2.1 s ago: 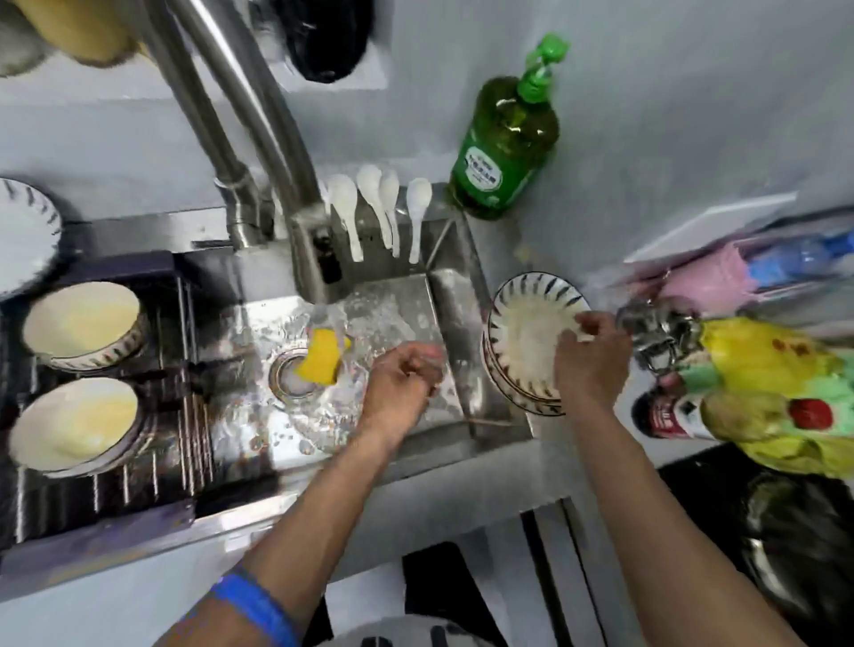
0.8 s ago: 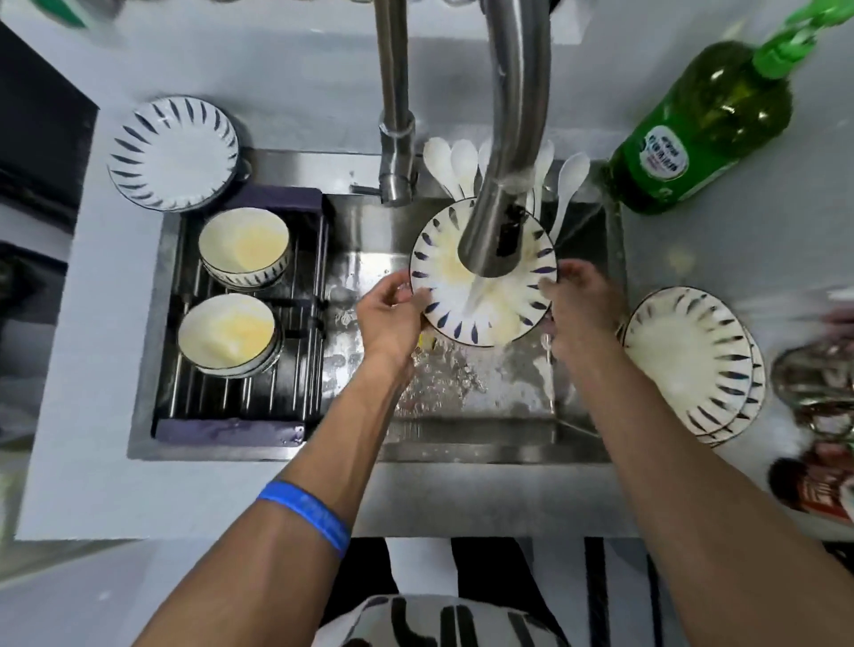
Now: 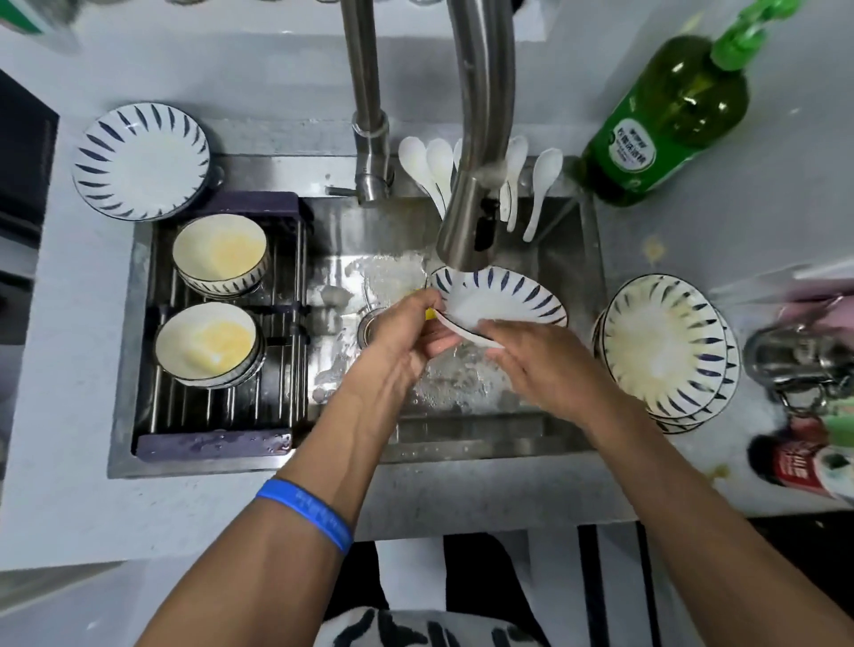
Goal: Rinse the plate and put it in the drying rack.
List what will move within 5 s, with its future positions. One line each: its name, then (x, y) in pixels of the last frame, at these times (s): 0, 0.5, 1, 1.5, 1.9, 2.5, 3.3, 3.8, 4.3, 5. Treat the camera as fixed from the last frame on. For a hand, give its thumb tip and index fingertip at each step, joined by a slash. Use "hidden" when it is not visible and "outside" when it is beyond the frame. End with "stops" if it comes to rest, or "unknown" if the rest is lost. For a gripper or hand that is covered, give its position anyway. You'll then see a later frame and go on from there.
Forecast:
white plate with blue-striped rim: (498, 304) (432, 292) (440, 345) (471, 315) (431, 283) (437, 285) (421, 288) (440, 308) (482, 296) (464, 301)
left hand: (447, 310)/(451, 299) (341, 311)/(352, 307) (341, 330)/(344, 316) (480, 254)/(456, 247) (378, 262)/(396, 265) (401, 288)/(400, 290) (370, 281)/(392, 283) (374, 278)/(394, 294) (417, 264)/(416, 262) (476, 246)/(448, 241)
right hand: (494, 350)/(477, 323) (457, 282)/(452, 276) (470, 332)/(462, 328) (482, 317)/(472, 307) (420, 312)/(415, 275) (482, 266)/(492, 252) (410, 303)/(419, 255) (442, 293)/(468, 236) (524, 272)/(516, 282) (504, 307)/(497, 302)

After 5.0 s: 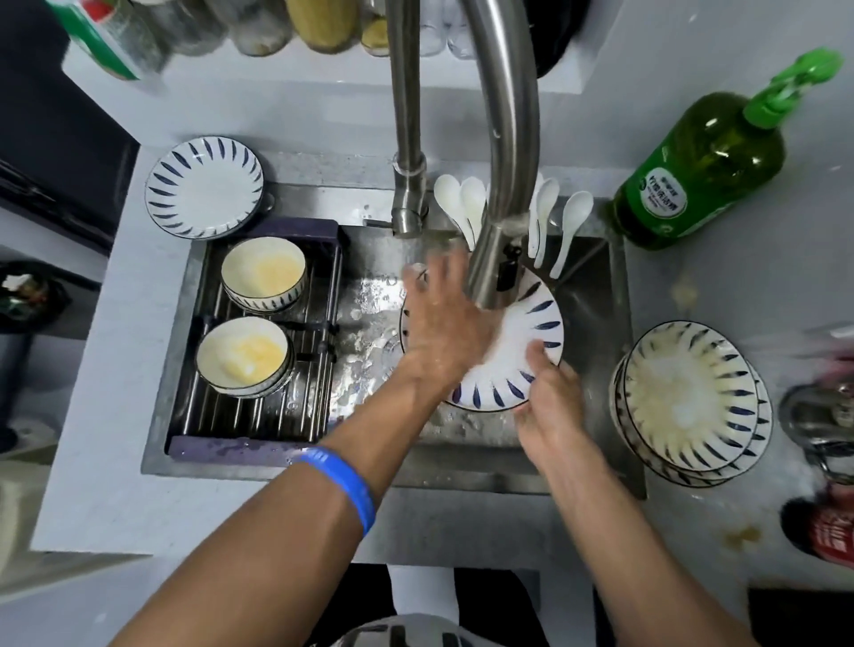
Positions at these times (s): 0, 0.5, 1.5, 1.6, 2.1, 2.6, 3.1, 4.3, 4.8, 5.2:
white plate with blue-striped rim: (484, 334) (459, 350) (459, 318) (463, 288) (458, 323) (465, 320) (470, 324) (431, 325) (429, 295) (444, 314)
left hand: (499, 283)/(473, 275) (394, 321)/(420, 332) (406, 289)/(393, 286) (415, 297)/(411, 309) (414, 321)/(418, 315) (499, 298)/(479, 272) (426, 289)/(429, 298) (367, 309)/(390, 308) (375, 286)/(395, 289) (391, 330)/(377, 306)
right hand: (523, 342)/(517, 337) (425, 353)/(439, 308) (495, 303)/(492, 305) (516, 286)/(503, 292) (464, 387)/(448, 352) (502, 329)/(489, 312) (524, 322)/(508, 312) (412, 343)/(417, 280) (430, 316)/(452, 259) (492, 327)/(488, 327)

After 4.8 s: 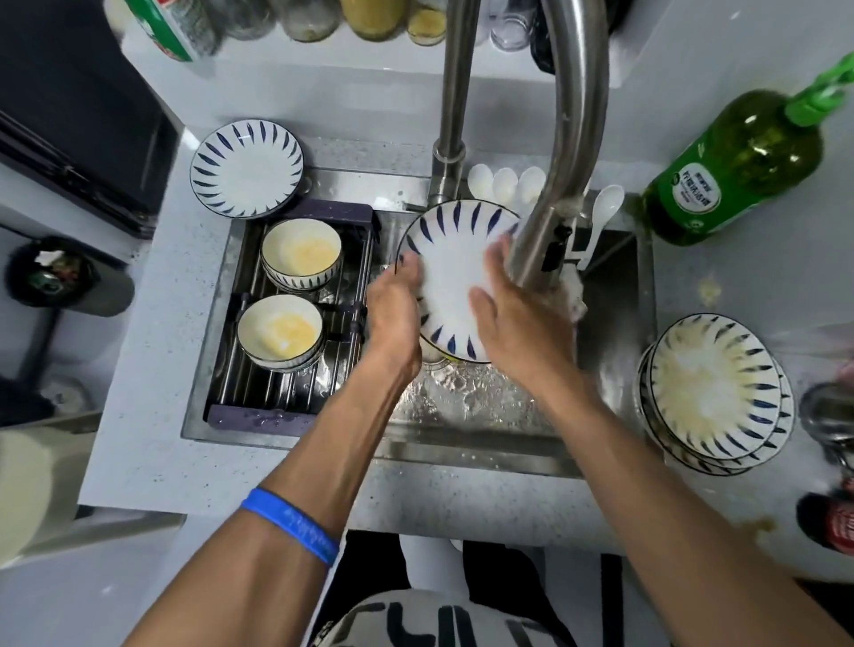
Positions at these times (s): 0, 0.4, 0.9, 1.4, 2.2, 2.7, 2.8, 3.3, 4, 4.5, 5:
white plate with blue-striped rim: (466, 280) (476, 300) (519, 309) (479, 309) (482, 290) (518, 335) (515, 339) (485, 318) (461, 325) (501, 298) (469, 325)
left hand: (415, 268)/(431, 273) (425, 313)/(410, 290) (475, 291)/(467, 303) (425, 293)/(446, 306) (447, 318)/(434, 312) (468, 316)/(475, 318) (461, 321)/(478, 325) (431, 285)/(424, 284) (498, 300)/(474, 259) (455, 322)/(442, 271) (413, 285)/(423, 304)
right hand: (466, 300)/(489, 246) (522, 314)/(519, 315) (549, 332)/(556, 309) (456, 330)/(472, 279) (515, 330)/(514, 329) (526, 373)/(539, 320) (476, 366)/(488, 311) (468, 280)/(504, 247) (499, 335)/(501, 315) (530, 322)/(532, 304) (520, 301)/(514, 298)

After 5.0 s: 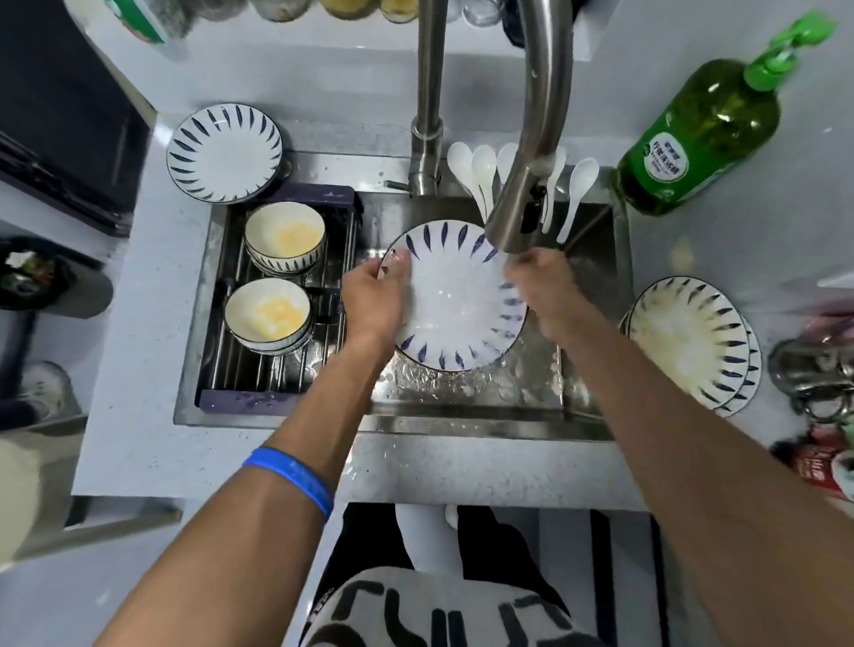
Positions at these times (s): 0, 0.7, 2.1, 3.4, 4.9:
white plate with blue-striped rim: (454, 295) (477, 274) (428, 284) (221, 154) (224, 147)
white plate with blue-striped rim: (689, 343) (689, 343) (689, 343) (689, 343) (665, 323)
left hand: (397, 257)/(407, 276) (434, 287)/(435, 279) (398, 253)/(384, 257) (189, 176)/(195, 199) (608, 326)/(600, 291)
right hand: (501, 269)/(496, 266) (507, 300)/(509, 282) (472, 283)/(462, 279) (418, 240)/(394, 231) (742, 341)/(727, 339)

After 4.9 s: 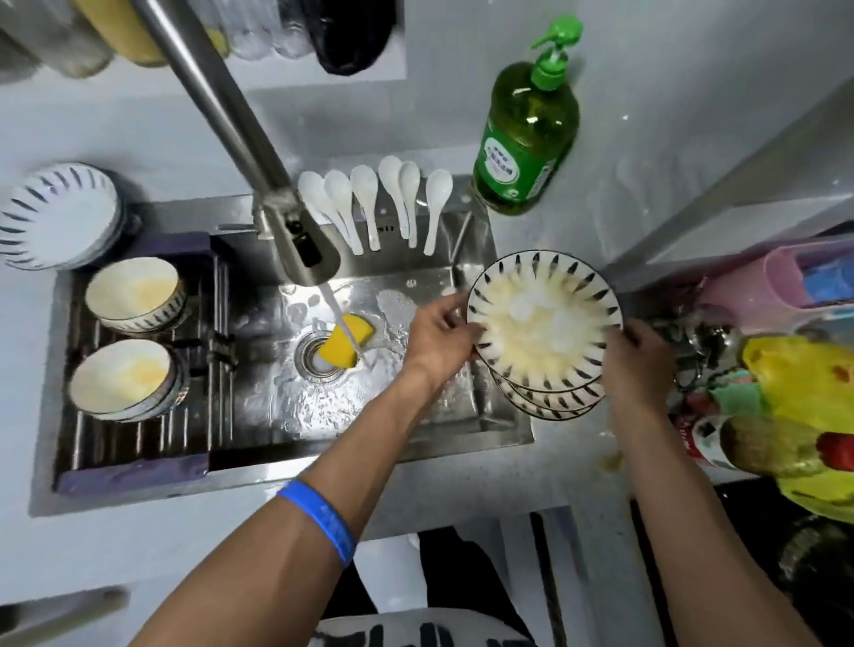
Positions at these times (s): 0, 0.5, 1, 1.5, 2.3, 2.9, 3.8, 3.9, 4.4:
white plate with blue-striped rim: (544, 320) (391, 285) (352, 322) (372, 299) (372, 327) (365, 332) (325, 302) (321, 299) (354, 296)
left hand: (470, 335)/(462, 302) (332, 324)/(321, 293) (289, 340)/(278, 328) (310, 310)/(316, 304) (256, 336)/(260, 321) (312, 302)/(312, 288) (242, 277)/(266, 279) (246, 285)/(265, 281) (309, 309)/(309, 307)
right hand: (597, 331)/(587, 330) (435, 278)/(424, 269) (392, 317)/(391, 316) (356, 340)/(343, 325) (389, 317)/(388, 304) (381, 328)/(379, 315) (316, 325)/(319, 281) (319, 312)/(321, 267) (381, 303)/(372, 302)

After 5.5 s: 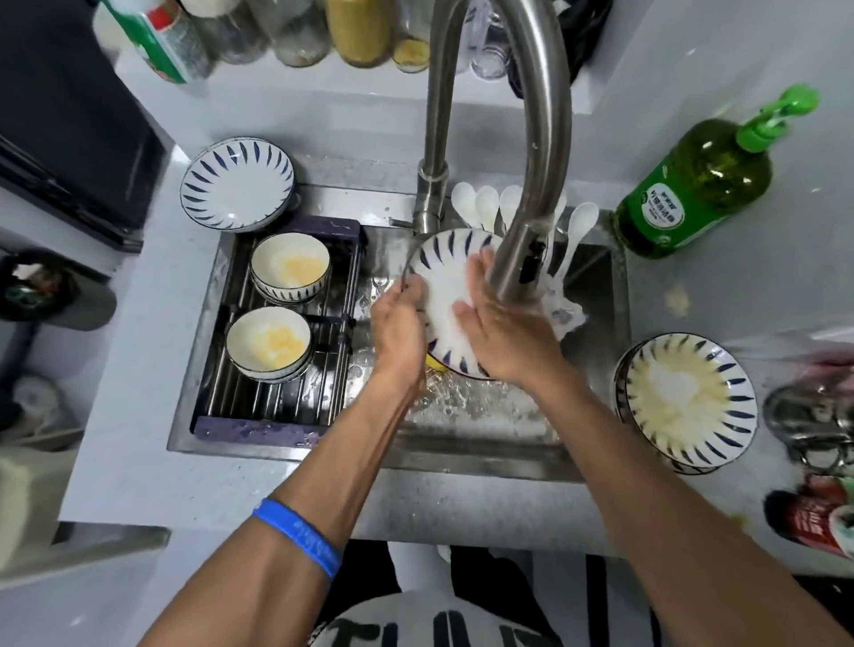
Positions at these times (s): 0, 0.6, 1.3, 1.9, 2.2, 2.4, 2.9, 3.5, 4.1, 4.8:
white plate with blue-striped rim: (468, 304) (478, 315) (486, 303) (449, 284) (498, 305) (493, 312) (449, 294) (467, 322) (477, 331) (465, 334)
left hand: (418, 285)/(434, 288) (438, 292)/(423, 281) (433, 284)/(426, 282) (421, 302)/(397, 301) (466, 306)/(459, 308) (442, 293)/(449, 302) (411, 305)/(396, 301) (411, 295)/(424, 291) (551, 292)/(538, 294) (451, 383)/(457, 345)
right hand: (446, 313)/(461, 261) (515, 305)/(512, 311) (517, 308)/(512, 306) (501, 298)/(498, 303) (531, 315)/(541, 292) (522, 337)/(522, 322) (493, 302)/(487, 309) (467, 364)/(463, 328) (513, 340)/(503, 323) (506, 340)/(495, 327)

